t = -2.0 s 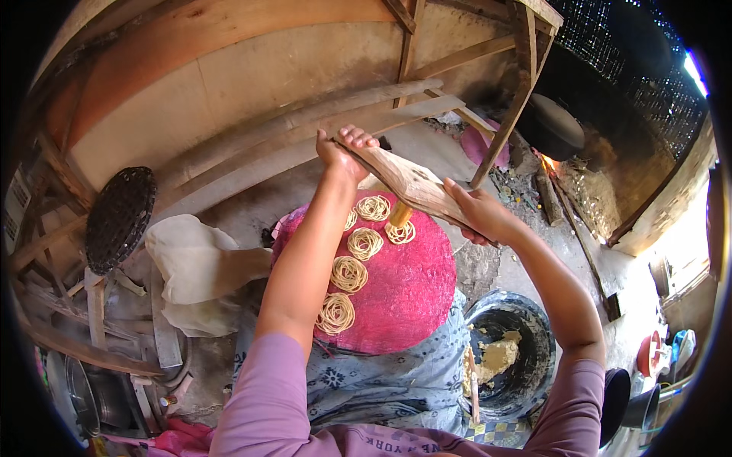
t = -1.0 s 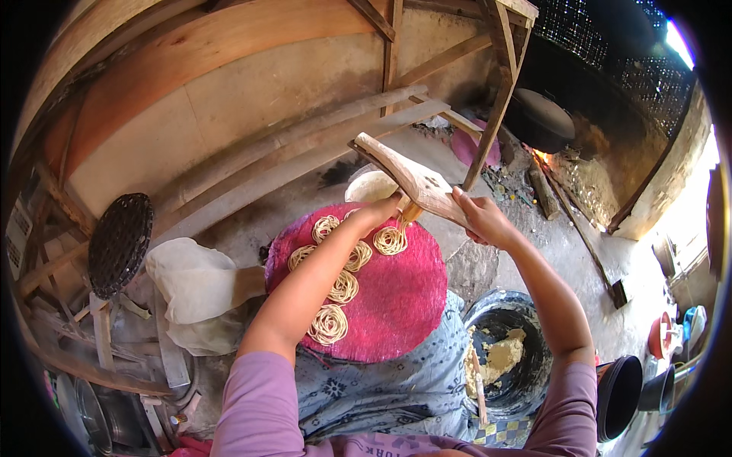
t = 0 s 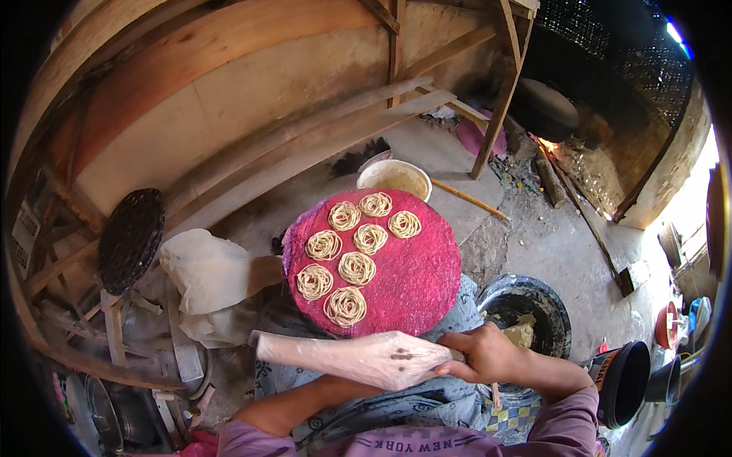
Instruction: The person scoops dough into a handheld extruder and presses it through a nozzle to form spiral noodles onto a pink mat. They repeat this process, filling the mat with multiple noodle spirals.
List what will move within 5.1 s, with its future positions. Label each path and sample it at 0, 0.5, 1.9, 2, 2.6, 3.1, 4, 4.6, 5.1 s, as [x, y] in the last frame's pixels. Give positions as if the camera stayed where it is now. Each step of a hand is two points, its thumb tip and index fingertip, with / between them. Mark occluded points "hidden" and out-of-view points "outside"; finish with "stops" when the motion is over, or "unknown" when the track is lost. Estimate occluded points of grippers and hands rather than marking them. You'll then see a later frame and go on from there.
extruder barrel with brass nozzle and dark handles: [462, 254] [483, 332] [560, 255] [560, 257] [497, 194] [503, 218] [528, 263] [550, 269] [549, 290]
light wooden extruder plunger: [389, 359] [506, 345] [511, 336] [511, 336] [541, 270] [544, 269] [526, 239] [512, 218] [512, 222]
wooden dough spatula: [495, 394] hidden [528, 329] [528, 330] [536, 321] [509, 318] [512, 337] [514, 348] [576, 308]
left hand: [421, 379]/[444, 362] [476, 374]/[477, 368] [564, 258]/[561, 260] [566, 261]/[562, 264] [517, 192]/[510, 191] [526, 217]/[519, 214] [537, 278]/[540, 246] [550, 266]/[554, 256] [553, 279]/[558, 270]
right hand: [439, 372]/[443, 352] [461, 407]/[448, 393] [564, 354]/[557, 339] [563, 351]/[556, 336] [551, 347]/[545, 336] [519, 336]/[513, 324] [497, 369]/[497, 369] [527, 362]/[521, 366] [589, 332]/[590, 320]

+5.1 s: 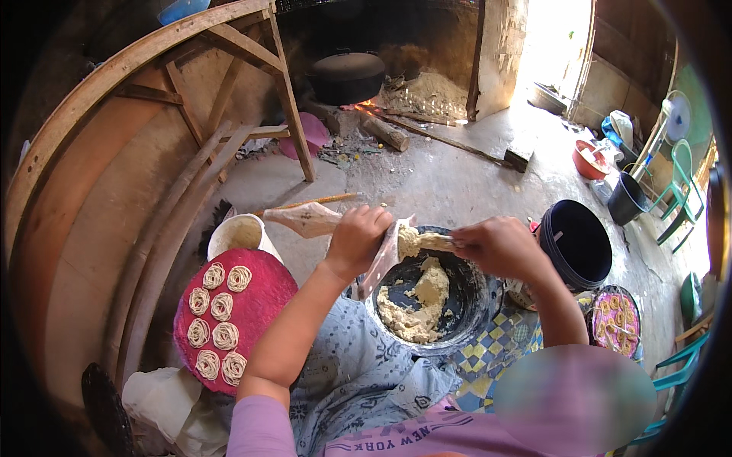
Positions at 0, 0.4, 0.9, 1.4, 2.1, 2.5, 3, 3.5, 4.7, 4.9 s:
extruder barrel with brass nozzle and dark handles: [391, 247] [368, 221] [396, 235] [393, 215] [330, 209] [230, 238] [271, 354] [294, 372] [262, 319] [242, 314]
light wooden extruder plunger: [309, 218] [297, 227] [312, 222] [312, 226] [268, 220] [345, 309] [296, 308] [292, 333] [250, 276] [230, 277]
wooden dough spatula: [435, 241] [431, 249] [442, 239] [408, 186] [411, 297] [417, 318] [424, 345] stops
left hand: [389, 234]/[385, 224] [377, 227]/[369, 211] [398, 233]/[388, 218] [396, 216]/[380, 203] [336, 204]/[323, 193] [243, 249]/[243, 244] [298, 363]/[287, 337] [324, 397]/[313, 358] [172, 287]/[181, 261] [152, 292]/[158, 269]
right hand: [462, 254]/[455, 242] [480, 264]/[459, 241] [473, 254]/[456, 236] [438, 251]/[439, 215] [422, 316]/[423, 308] [387, 277]/[333, 321] [316, 355]/[295, 277] [322, 348]/[326, 355] [270, 269]/[308, 306] [251, 270]/[295, 289]

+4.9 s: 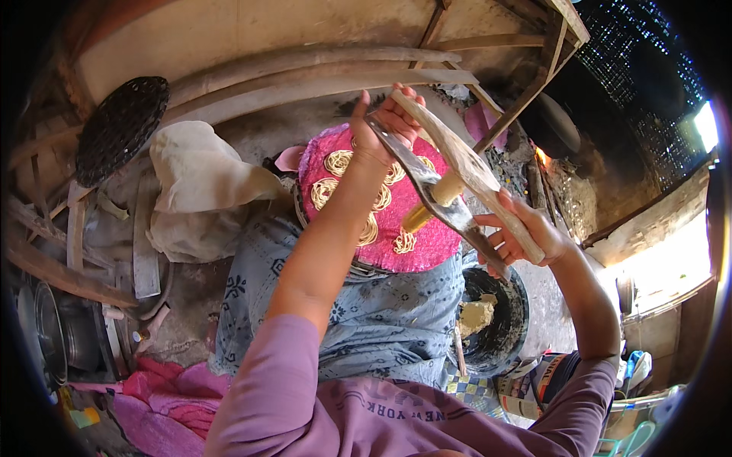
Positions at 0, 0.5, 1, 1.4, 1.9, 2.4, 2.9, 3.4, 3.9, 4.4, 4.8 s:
extruder barrel with brass nozzle and dark handles: [436, 199] [438, 197] [439, 210] [421, 198] [428, 184] [433, 183] [416, 180] [454, 170] [457, 166] [448, 174] [464, 208]
light wooden extruder plunger: [467, 169] [470, 167] [466, 187] [447, 174] [453, 157] [459, 159] [435, 160] [472, 151] [474, 147] [462, 156] [482, 189]
left hand: [362, 92]/[396, 87] [359, 81]/[390, 79] [370, 98]/[395, 101] [347, 83]/[376, 85] [355, 83]/[378, 82] [360, 82]/[380, 80] [348, 86]/[366, 85] [395, 88]/[410, 86] [396, 82]/[411, 79] [390, 91]/[403, 91] [403, 113]/[418, 116]
right hand: [507, 190]/[475, 226] [514, 192]/[483, 225] [502, 212]/[481, 243] [486, 196]/[463, 232] [495, 174]/[482, 223] [499, 177]/[488, 222] [471, 175]/[460, 212] [505, 166]/[498, 210] [507, 162]/[502, 206] [492, 170]/[488, 206] [514, 200]/[508, 249]

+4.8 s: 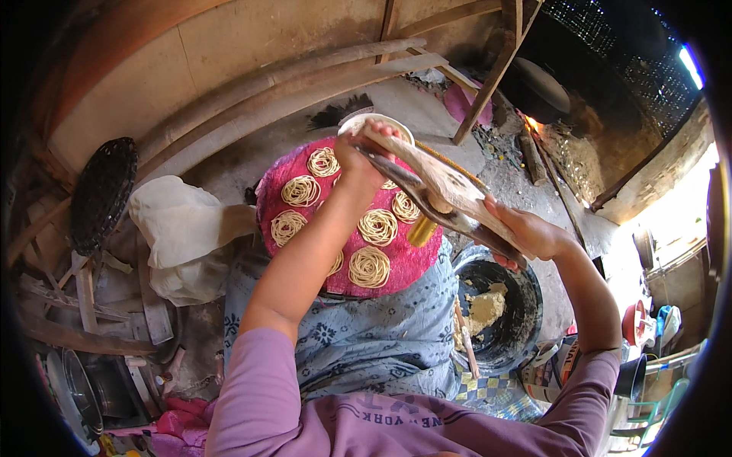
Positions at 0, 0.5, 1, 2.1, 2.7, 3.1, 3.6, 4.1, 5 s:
extruder barrel with brass nozzle and dark handles: [432, 214] [443, 220] [441, 229] [212, 349] [206, 368] [191, 386] [192, 326] [376, 158] [476, 147]
light wooden extruder plunger: [450, 189] [460, 191] [455, 202] [276, 371] [255, 382] [240, 385] [212, 306] [413, 131] [509, 132]
pink mat on tray with many noodle spirals: [355, 219] [355, 219] [355, 219] [353, 219] [255, 92] [244, 101] [243, 108] stops
left hand: [350, 123]/[366, 122] [352, 128]/[366, 123] [352, 140]/[363, 138] [189, 309]/[227, 366] [187, 342]/[226, 385] [169, 368]/[210, 403] [102, 289]/[123, 305] [102, 233]/[121, 225] [100, 201]/[102, 208]
right hand: [488, 194]/[493, 250] [501, 200]/[511, 253] [494, 212]/[498, 256] [447, 230]/[433, 214] [302, 111]/[301, 99] [269, 121]/[270, 115] [274, 288]/[269, 289] [433, 223]/[401, 204] [509, 210]/[483, 193]

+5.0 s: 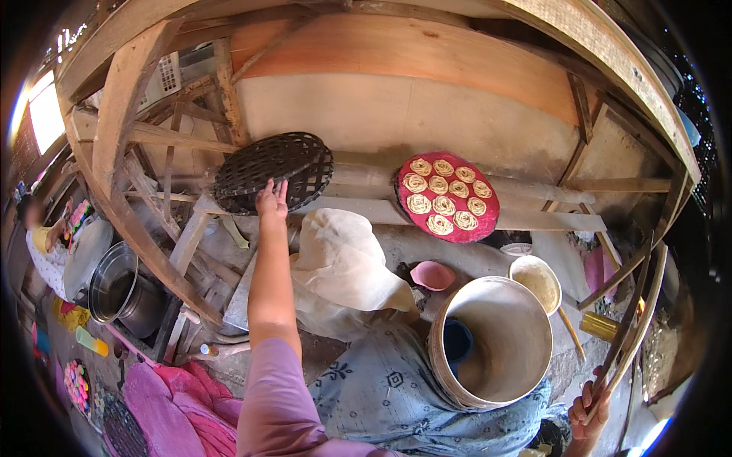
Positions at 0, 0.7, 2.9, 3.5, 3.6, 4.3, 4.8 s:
extruder barrel with brass nozzle and dark handles: [614, 331] [641, 347] hidden [653, 396] [652, 396] [653, 385] [649, 394]
light wooden extruder plunger: [639, 327] [659, 354] [611, 394] hidden hidden hidden hidden
black woven bamboo tray: [272, 168] [491, 334] [462, 399] stops
round pink mat: hidden hidden [235, 436] [506, 332] [506, 331] [567, 276] [501, 327]
left hand: [269, 177]/[266, 184] [420, 370]/[422, 350] [231, 422]/[223, 415] [473, 375]/[494, 375] [471, 376]/[491, 376] [511, 268]/[524, 220] [454, 292]/[462, 260]
right hand: [611, 387]/[599, 368] [620, 414]/[613, 381] [637, 391]/[623, 358] [618, 455]/[622, 420] [616, 456]/[620, 420] [622, 447]/[622, 412] [618, 450]/[617, 419]

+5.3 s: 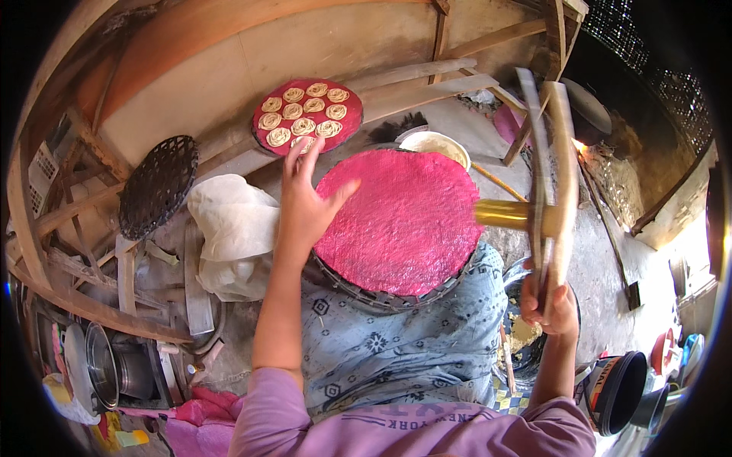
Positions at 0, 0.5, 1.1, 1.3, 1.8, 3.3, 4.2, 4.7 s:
extruder barrel with brass nozzle and dark handles: [526, 216] [339, 199] [335, 197] [320, 205] [346, 196] [380, 184] [551, 170] [582, 178]
light wooden extruder plunger: [562, 211] [351, 175] [337, 171] [326, 180] [353, 173] [399, 166] [585, 193] [613, 188]
left hand: [342, 186]/[318, 138] [239, 130]/[269, 134] [236, 146]/[254, 152] [222, 146]/[242, 155] [240, 137]/[277, 133] [322, 231]/[315, 211] [355, 326]/[350, 324] [339, 339]/[330, 334]
right hand: [565, 288]/[523, 265] [387, 171]/[400, 223] [359, 163]/[400, 206] [354, 173]/[388, 212] [384, 168]/[405, 203] [433, 171]/[437, 210] [596, 201]/[552, 229] [613, 211]/[574, 234]

